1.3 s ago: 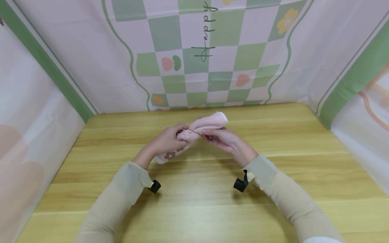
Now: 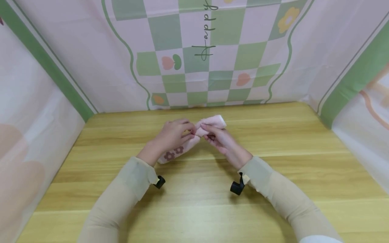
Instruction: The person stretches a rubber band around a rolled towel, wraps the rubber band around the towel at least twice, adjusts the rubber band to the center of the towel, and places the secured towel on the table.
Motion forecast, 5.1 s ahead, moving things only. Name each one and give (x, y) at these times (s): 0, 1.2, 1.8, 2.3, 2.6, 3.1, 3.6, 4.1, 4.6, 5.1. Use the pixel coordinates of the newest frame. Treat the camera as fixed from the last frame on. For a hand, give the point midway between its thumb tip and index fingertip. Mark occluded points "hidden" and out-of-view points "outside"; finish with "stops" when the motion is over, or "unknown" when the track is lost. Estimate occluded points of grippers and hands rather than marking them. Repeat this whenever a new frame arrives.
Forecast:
left hand: (203, 136) (203, 132) (198, 134) (199, 135) (201, 130) (204, 133) (202, 138) (198, 142) (200, 138) (198, 136)

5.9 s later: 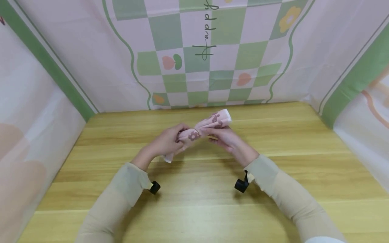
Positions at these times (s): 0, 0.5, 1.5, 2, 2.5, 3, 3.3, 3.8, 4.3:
left hand: (196, 136) (191, 144) (206, 134) (204, 138) (200, 138) (202, 136) (198, 140) (193, 142) (189, 141)
right hand: (211, 127) (213, 126) (212, 124) (211, 124) (212, 123) (212, 121) (213, 121) (215, 122) (224, 121)

